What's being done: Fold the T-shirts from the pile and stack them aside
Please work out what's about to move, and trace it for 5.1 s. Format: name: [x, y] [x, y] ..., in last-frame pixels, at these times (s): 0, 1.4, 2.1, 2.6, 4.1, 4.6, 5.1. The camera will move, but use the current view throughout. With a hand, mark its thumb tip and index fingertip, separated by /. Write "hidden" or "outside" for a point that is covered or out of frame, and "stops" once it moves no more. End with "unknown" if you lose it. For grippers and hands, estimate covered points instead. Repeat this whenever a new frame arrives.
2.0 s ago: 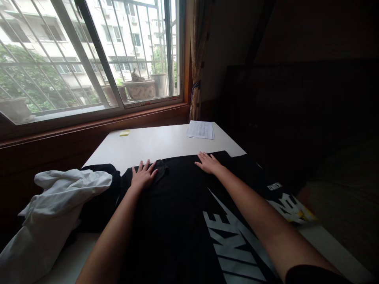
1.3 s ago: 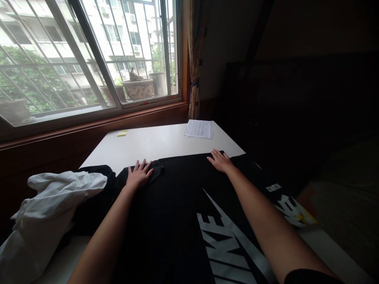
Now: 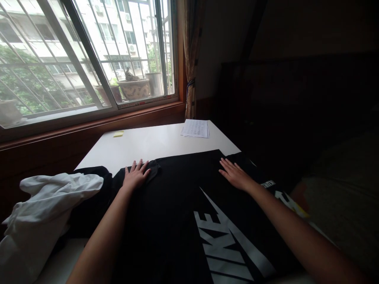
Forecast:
black Nike T-shirt: [187, 211] [187, 211] [187, 211] [187, 211] [188, 215] [203, 215] [204, 214]
right hand: [221, 170]/[219, 161] [233, 175]/[229, 166] [228, 196]/[224, 181] [229, 196]/[225, 180] [251, 188]/[251, 182] [262, 187]/[263, 182] [262, 188]/[263, 184]

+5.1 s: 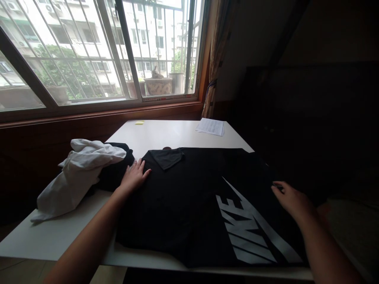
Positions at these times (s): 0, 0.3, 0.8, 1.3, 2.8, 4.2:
black Nike T-shirt: [208, 202] [208, 202] [207, 202] [206, 202] [197, 201] [201, 203]
left hand: [150, 169]/[144, 161] [151, 173]/[151, 163] [157, 181]/[159, 169] [159, 179]/[162, 167] [161, 184]/[166, 172] [160, 186]/[167, 174]
right hand: [272, 187]/[273, 185] [272, 187]/[273, 185] [272, 187]/[273, 185] [268, 178]/[264, 175] [184, 164]/[180, 158] [205, 165]/[203, 157]

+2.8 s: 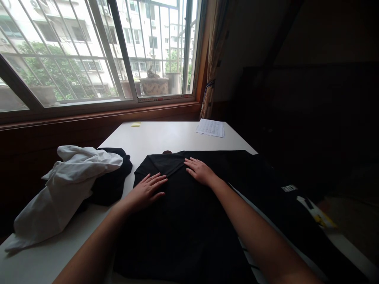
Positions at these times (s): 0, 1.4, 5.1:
black Nike T-shirt: [204, 211] [209, 213] [215, 217]
left hand: [164, 194]/[169, 180] [164, 196]/[170, 182] [121, 263]/[141, 257]
right hand: [187, 170]/[183, 163] [210, 170]/[207, 161] outside/[369, 248]

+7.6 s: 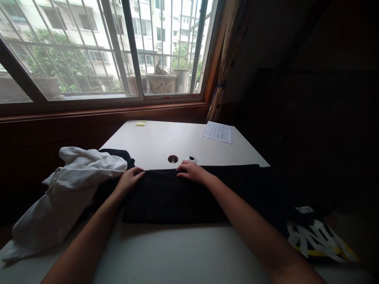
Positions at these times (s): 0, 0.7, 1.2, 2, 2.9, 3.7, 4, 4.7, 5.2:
black Nike T-shirt: [198, 196] [197, 217] [196, 211] [196, 208] [196, 207] stops
left hand: [147, 173]/[145, 174] [138, 199]/[136, 199] [139, 191]/[135, 193] [142, 188]/[139, 189] [148, 183]/[146, 186] [145, 184]/[142, 187] [143, 184]/[141, 186] [140, 187]/[149, 185] [157, 191]/[167, 183]
right hand: [178, 177]/[177, 174] [182, 187]/[183, 185] [181, 181]/[183, 180] [248, 172]/[248, 171] unknown

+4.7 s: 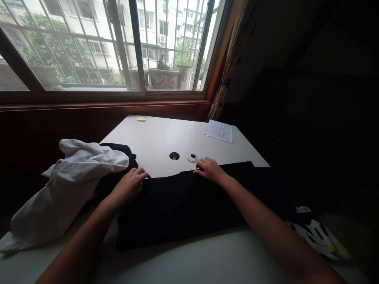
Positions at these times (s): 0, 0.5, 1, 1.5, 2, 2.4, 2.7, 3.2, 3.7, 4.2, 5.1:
left hand: [142, 182]/[151, 180] [159, 187]/[169, 180] [159, 190]/[172, 182] [154, 179]/[154, 180] [149, 181]/[151, 177] [166, 198]/[172, 184] [169, 205]/[175, 186] [168, 213]/[175, 192] [190, 201]/[192, 185] [231, 213]/[227, 190] [158, 191]/[158, 174]
right hand: [194, 172]/[197, 170] [226, 168]/[228, 166] [251, 169]/[251, 167] [252, 166]/[253, 166] [250, 163]/[254, 166] [258, 177]/[259, 169] [262, 180]/[267, 170] [269, 185]/[271, 174] [271, 184]/[270, 174] [228, 190]/[223, 176] [250, 186]/[249, 176]

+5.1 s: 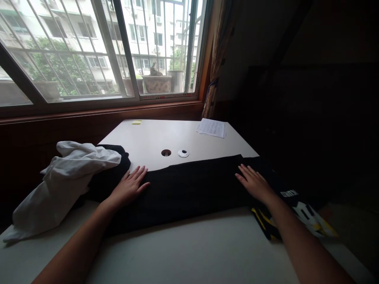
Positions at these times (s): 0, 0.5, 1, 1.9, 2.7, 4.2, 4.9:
black Nike T-shirt: [191, 191] [189, 192] [189, 193] [189, 194] [190, 193] [183, 194] [186, 192]
left hand: [149, 184]/[149, 169] [137, 179]/[139, 169] [133, 174]/[134, 177] [136, 178]/[133, 180] [147, 184]/[154, 174] [158, 198]/[163, 181] [148, 188]/[153, 176]
right hand: [238, 175]/[238, 167] [251, 175]/[256, 173] unknown

